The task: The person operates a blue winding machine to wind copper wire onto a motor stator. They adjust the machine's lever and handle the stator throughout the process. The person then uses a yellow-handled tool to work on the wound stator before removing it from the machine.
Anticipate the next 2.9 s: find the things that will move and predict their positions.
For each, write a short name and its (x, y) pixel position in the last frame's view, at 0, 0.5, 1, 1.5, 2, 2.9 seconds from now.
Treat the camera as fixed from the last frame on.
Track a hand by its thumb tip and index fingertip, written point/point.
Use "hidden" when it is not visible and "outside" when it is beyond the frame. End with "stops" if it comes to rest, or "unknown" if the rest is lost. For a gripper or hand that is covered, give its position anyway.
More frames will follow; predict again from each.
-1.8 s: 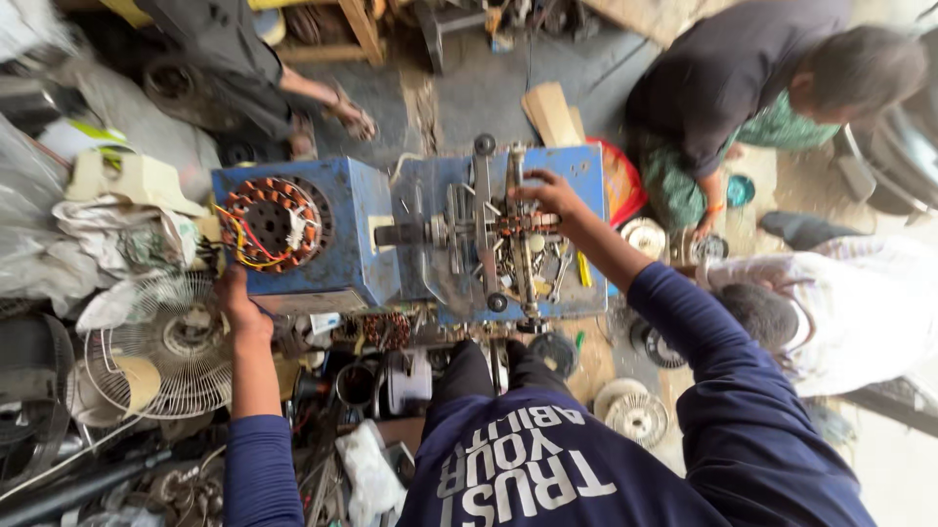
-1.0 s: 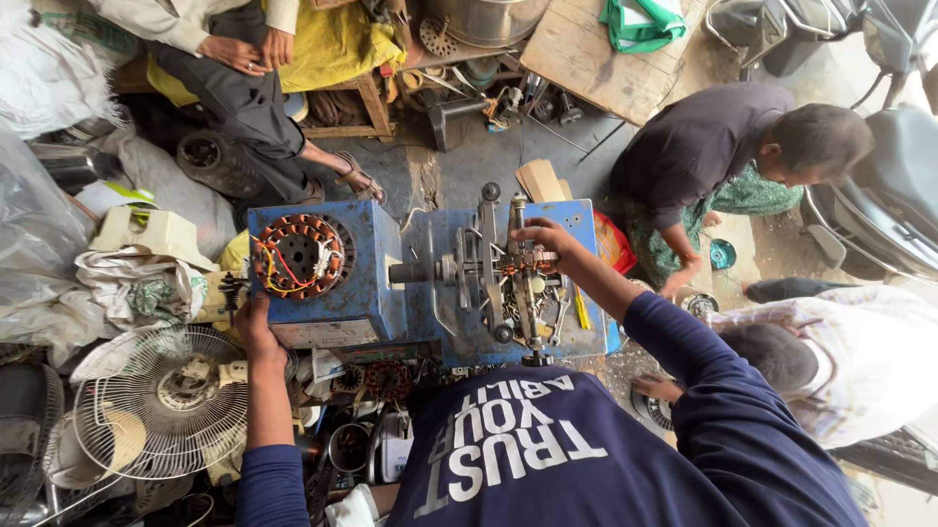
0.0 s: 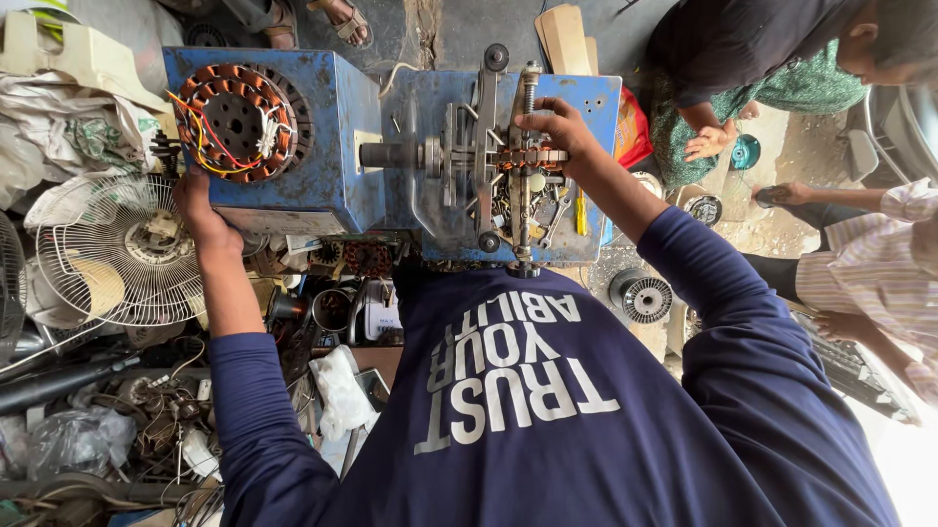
copper-wound stator without lead wires: (531, 157) (532, 161) (534, 165) (547, 158) (557, 175) (571, 162)
left hand: (194, 171)/(209, 153) (200, 172)/(215, 157) (202, 175)/(214, 160) (201, 181)/(185, 175) (524, 159)/(545, 150) (569, 130)/(563, 137)
right hand: (522, 121)/(530, 103) (524, 125)/(533, 110) (526, 127)/(539, 110) (522, 181)/(569, 141) (565, 184)/(584, 165) (596, 170)/(601, 153)

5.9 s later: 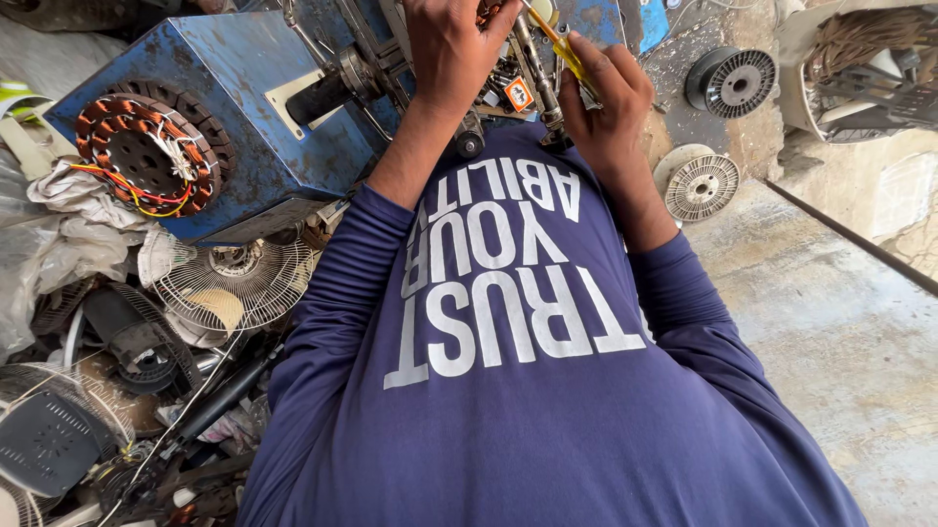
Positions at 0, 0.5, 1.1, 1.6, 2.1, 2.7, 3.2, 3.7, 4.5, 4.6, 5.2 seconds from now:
copper-wound stator without lead wires: (491, 9) (483, 10) (491, 7) (489, 6) outside outside outside outside outside stops
yellow-handled tool: (564, 51) (554, 40) (574, 43) (611, 21) hidden hidden hidden hidden hidden hidden hidden
left hand: outside outside/(490, 6) (509, 8)/outside (510, 7)/outside (515, 9)/outside (514, 13)/outside (512, 11)/outside (510, 12)/outside (513, 10)/outside stops
right hand: (571, 71)/(572, 33) (561, 58)/(557, 24) (575, 51)/(569, 24) (608, 36)/(617, 14) (536, 27)/(534, 18) (534, 21)/(536, 19) (520, 21)/(524, 11) (535, 14)/(533, 24) (529, 15)/(529, 21) (532, 17)/(529, 26) (532, 11)/(537, 11)

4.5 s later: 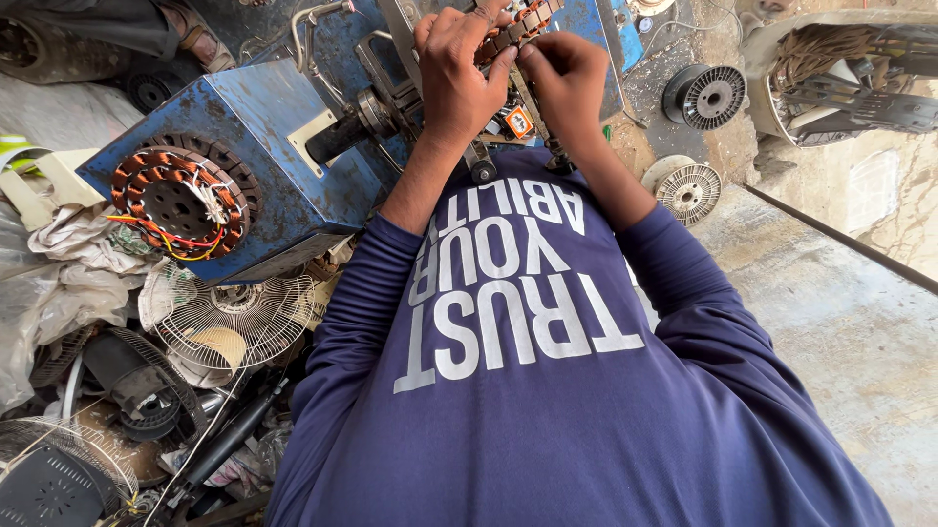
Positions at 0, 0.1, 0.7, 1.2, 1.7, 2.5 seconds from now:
right hand: (527, 50)/(528, 55) (530, 51)/(528, 60) (532, 47)/(537, 47) (535, 57)/(543, 47) (531, 54)/(535, 48) (535, 53)/(546, 42)

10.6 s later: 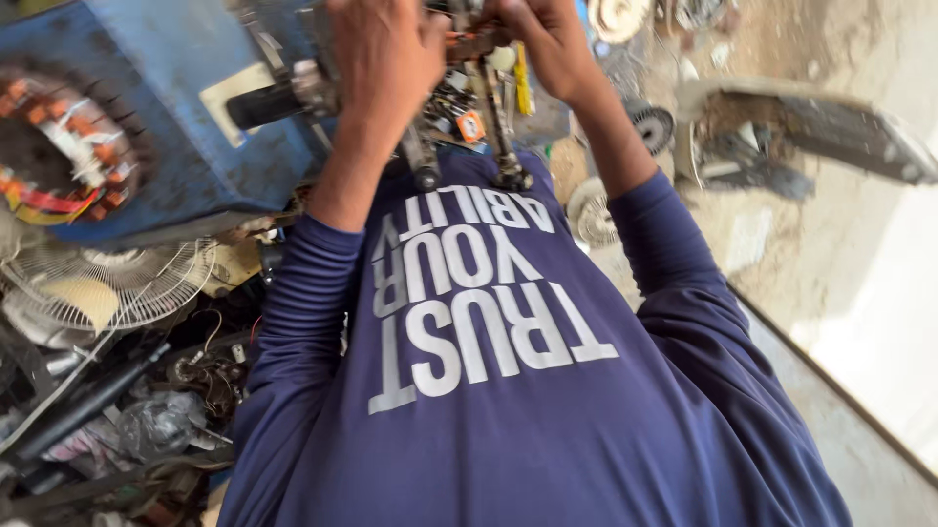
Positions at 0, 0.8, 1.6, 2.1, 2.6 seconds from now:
copper-wound stator without lead wires: (475, 40) (503, 31) (506, 17) (490, 21) (482, 33)
left hand: (444, 11)/outside (478, 125)/(489, 116) outside unknown
right hand: outside/(486, 18) (502, 75)/(502, 57) (514, 51)/(512, 46) (493, 44)/(494, 51) outside/(500, 5)

